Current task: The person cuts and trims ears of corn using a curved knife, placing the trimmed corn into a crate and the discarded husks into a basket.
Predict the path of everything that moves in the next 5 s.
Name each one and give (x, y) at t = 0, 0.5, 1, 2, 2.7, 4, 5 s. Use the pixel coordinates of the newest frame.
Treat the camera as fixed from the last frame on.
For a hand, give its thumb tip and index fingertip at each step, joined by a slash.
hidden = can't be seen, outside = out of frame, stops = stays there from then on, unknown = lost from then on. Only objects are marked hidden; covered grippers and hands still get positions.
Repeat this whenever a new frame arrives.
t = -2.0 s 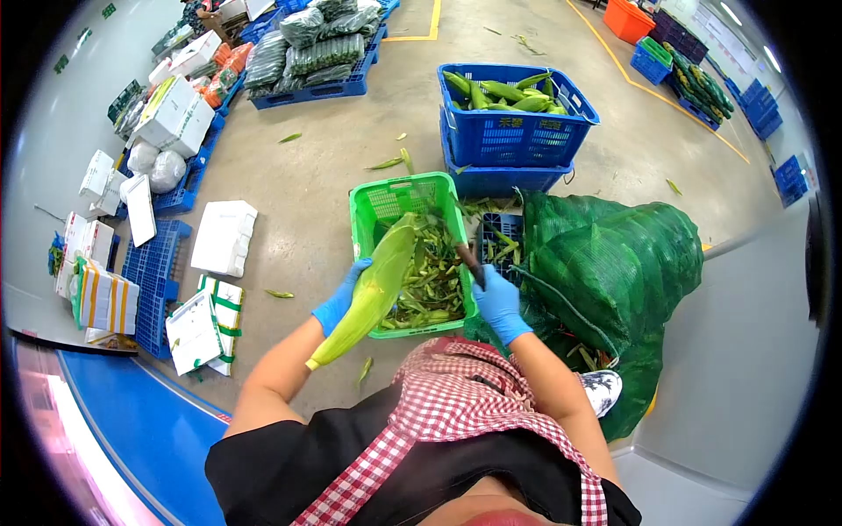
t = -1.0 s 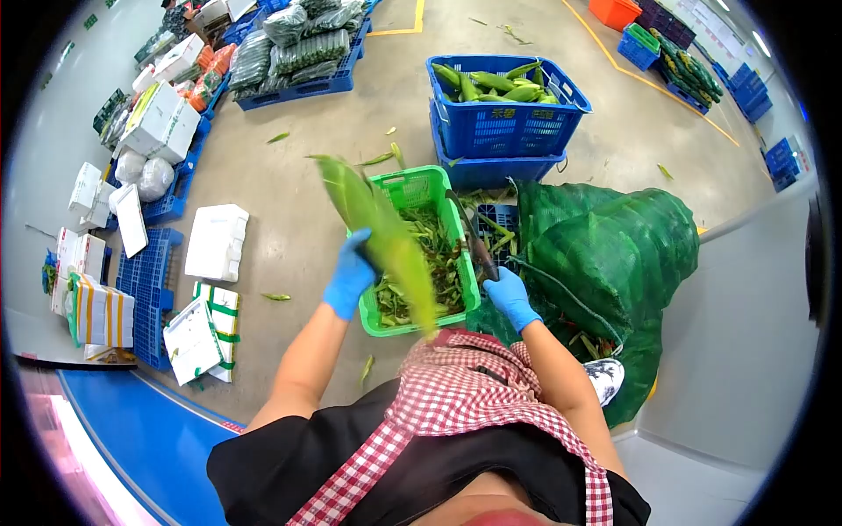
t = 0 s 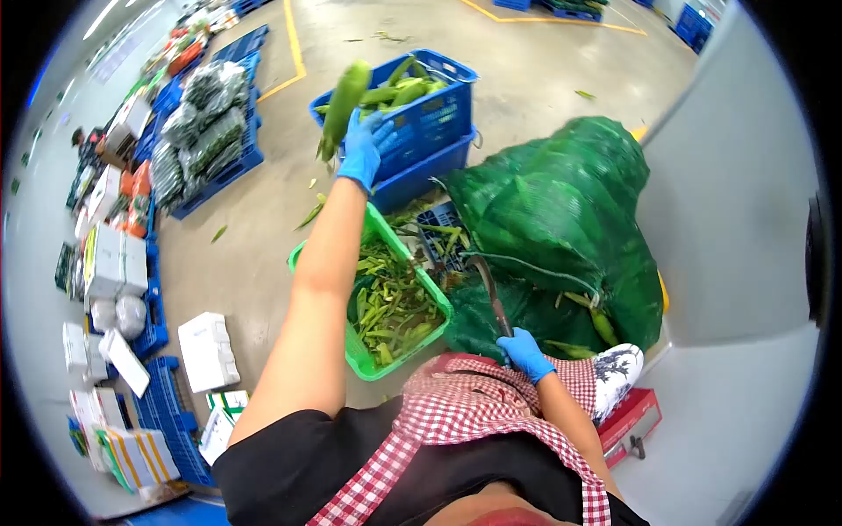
curved knife: (493, 300) (674, 326) (671, 358) (640, 361) (524, 275) (488, 290) (657, 370)
ear of corn in green husk: hidden (638, 311) (629, 323) (609, 336) (456, 298) (352, 133) hidden
left hand: (372, 115)/(375, 112) (559, 325)/(555, 325) (598, 324)/(604, 317) (596, 350)/(589, 340) (430, 317)/(428, 291) (344, 147)/(350, 143) (599, 316)/(599, 314)
right hand: (499, 340)/(503, 342) (651, 334)/(650, 339) (660, 359)/(658, 361) (627, 365)/(626, 368) (517, 298)/(524, 297) (493, 328)/(497, 330) (649, 372)/(647, 374)

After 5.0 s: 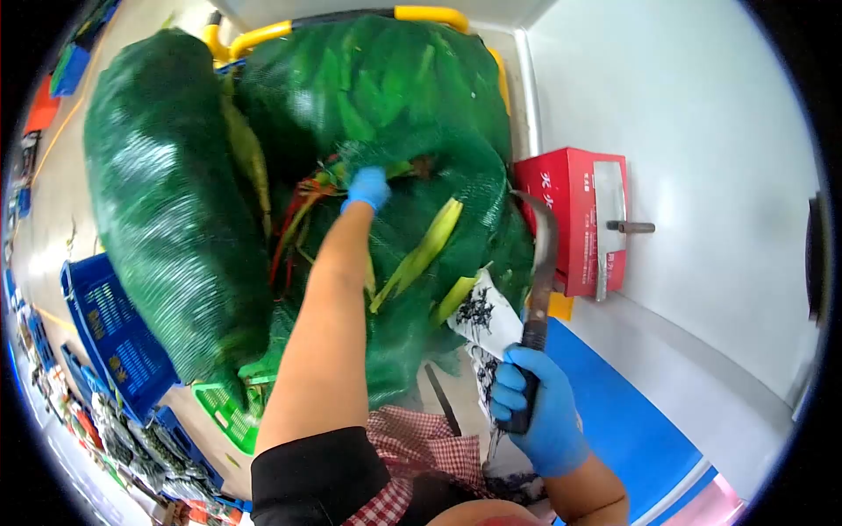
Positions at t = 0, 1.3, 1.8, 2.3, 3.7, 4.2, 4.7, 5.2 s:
curved knife: (539, 300) (269, 502) outside (246, 497) (517, 235) (503, 343) outside (237, 518)
ear of corn in green husk: (372, 172) outside outside (121, 516) hidden hidden hidden hidden
ear of corn in yellowish husk: (247, 147) hidden hidden hidden (255, 138) (319, 450) outside outside
left hand: (382, 181)/(381, 175) outside outside (135, 520)/(129, 507) (289, 152)/(286, 165) (314, 520)/(320, 509) outside outside
right hand: (516, 354)/(517, 362) (305, 516)/(306, 504) outside (287, 517)/(292, 511) (516, 304)/(505, 310) (440, 408)/(449, 401) outside outside/(277, 522)

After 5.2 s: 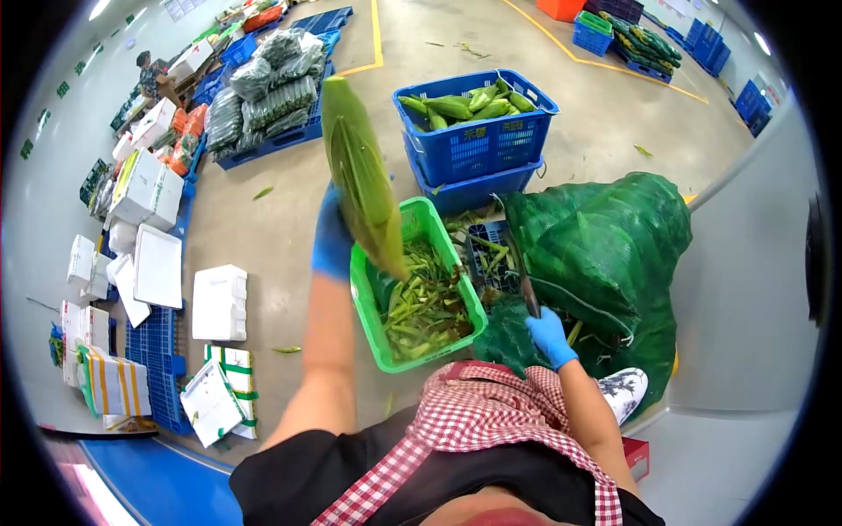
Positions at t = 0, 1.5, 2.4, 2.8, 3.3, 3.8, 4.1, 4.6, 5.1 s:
curved knife: (524, 279) (664, 399) (630, 385) (593, 400) (539, 335) (670, 360) (584, 392) (471, 497) (545, 442)
limp green mesh sack: (524, 339) (524, 339) (564, 370) (540, 368) (478, 335) (420, 253) (421, 275) (422, 276) (435, 276)
left hand: (325, 207)/(355, 168) (573, 336)/(565, 330) (571, 389)/(571, 389) (538, 334)/(548, 337) (479, 288)/(491, 291) (381, 219)/(385, 223) (400, 272)/(397, 275) (413, 211)/(415, 212) (404, 312)/(406, 311)
right hand: (529, 321)/(531, 320) (648, 400)/(646, 404) (622, 399)/(619, 407) (578, 407)/(574, 411) (524, 362)/(523, 366) (646, 383)/(647, 388) (563, 410)/(561, 415) (454, 499)/(450, 503) (519, 453)/(515, 458)

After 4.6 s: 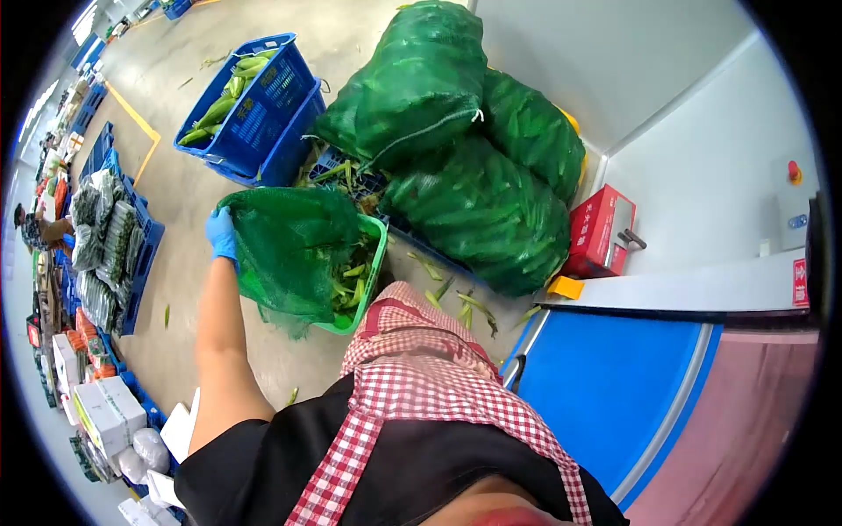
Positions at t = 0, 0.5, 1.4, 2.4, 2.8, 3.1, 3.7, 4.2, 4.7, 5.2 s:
curved knife: (516, 372) (519, 269) (467, 40) (486, 131) (481, 48) (529, 127) (518, 125) (506, 156) (477, 131) (483, 138)
limp green mesh sack: (289, 247) (310, 237) stops
full green mesh sack of corn: (408, 85) (408, 85) (408, 85) (408, 85) (408, 85) (408, 85) (423, 83) (423, 76) stops
left hand: (225, 208)/(229, 208) (307, 287)/(310, 284) (308, 310)/(315, 314) (301, 290)/(305, 293) (289, 272)/(294, 274) (322, 289)/(325, 293) (457, 104)/(465, 90) (444, 89)/(442, 90) (427, 89)/(429, 88) (422, 84)/(426, 84)
right hand: (505, 388)/(505, 393) (506, 300)/(509, 307) (465, 59)/(474, 66) (483, 162)/(493, 170) (486, 74)/(494, 78) (535, 145)/(544, 148) (514, 154)/(520, 160) (501, 181)/(506, 187) (479, 166)/(487, 175) (482, 162)/(489, 170)

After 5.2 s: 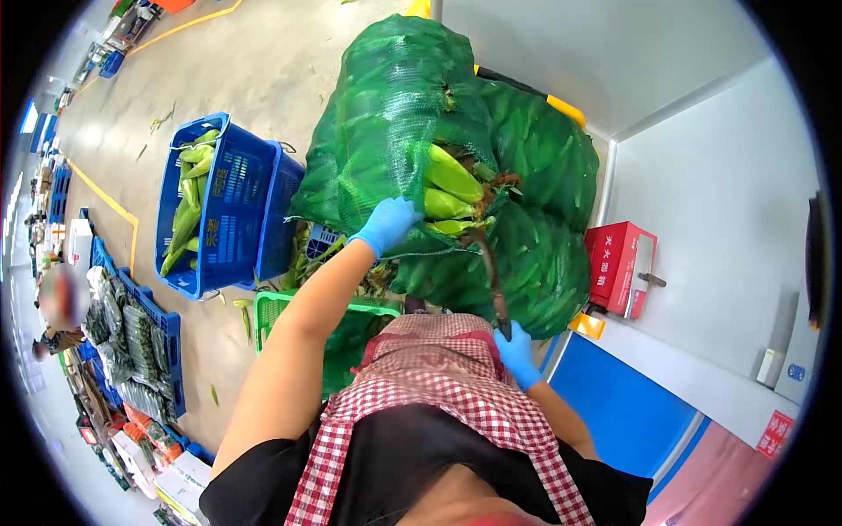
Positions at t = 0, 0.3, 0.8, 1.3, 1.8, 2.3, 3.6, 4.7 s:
curved knife: (495, 283) (474, 196) (426, 172) (427, 151) (410, 178) (372, 197) (344, 191) (544, 239)
ear of corn in green husk: (445, 205) (445, 205) (445, 205) (445, 205) (445, 205) (445, 205) (445, 205) (427, 202)
left hand: (409, 224)/(414, 219) (420, 229)/(425, 222) (419, 244)/(424, 236) (410, 264)/(418, 255) (407, 277)/(414, 271) (416, 286)/(414, 272) (424, 312)/(425, 299) (427, 219)/(429, 183)
right hand: (497, 326)/(504, 328) (467, 235)/(470, 243) (418, 155)/(430, 168) (392, 164)/(390, 172) (393, 202)/(394, 211) (356, 226)/(358, 231) (326, 240)/(336, 246) (524, 289)/(528, 290)

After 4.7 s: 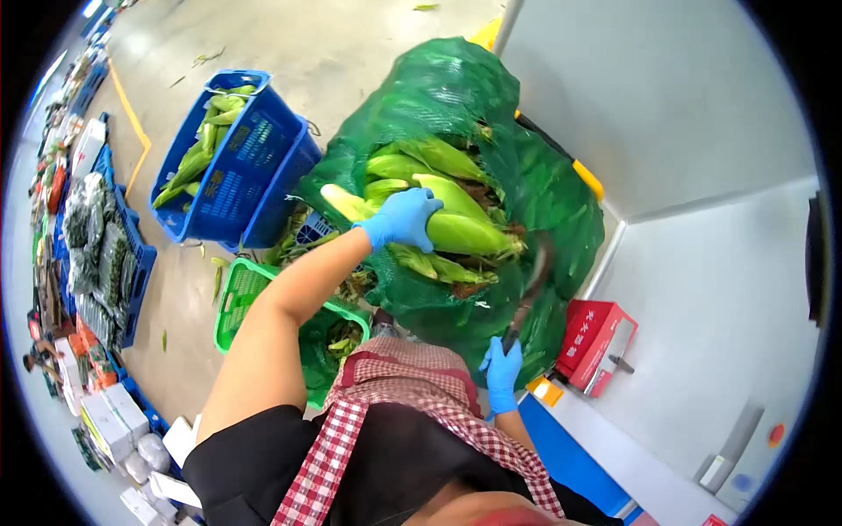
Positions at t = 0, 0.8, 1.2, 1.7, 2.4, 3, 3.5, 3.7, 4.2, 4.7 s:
curved knife: (529, 296) (298, 351) (128, 278) (288, 309) (535, 304) (351, 248) (244, 351) (279, 338) (298, 341) (356, 288)
ear of corn in green husk: (428, 226) (196, 456) (148, 421) (150, 351) hidden hidden hidden hidden hidden hidden
ear of corn in pale green husk: (454, 197) (454, 197) (454, 197) (454, 197) (449, 219) (275, 282) (220, 405) (204, 415) (194, 380) (160, 193)
left hand: (422, 242)/(436, 208) (225, 427)/(224, 413) (163, 402)/(158, 395) (156, 334)/(161, 322) (443, 231)/(467, 205) (270, 309)/(268, 275) (214, 405)/(216, 399) (198, 413)/(199, 403) (191, 371)/(193, 368) (222, 197)/(228, 188)
right hand: (495, 338)/(498, 341) (309, 352)/(317, 342) (176, 342)/(180, 341) (303, 327)/(312, 326) (494, 348)/(497, 352) (364, 317)/(376, 312) (258, 357)/(260, 346) (299, 349)/(306, 334) (320, 354)/(322, 344) (373, 328)/(383, 327)

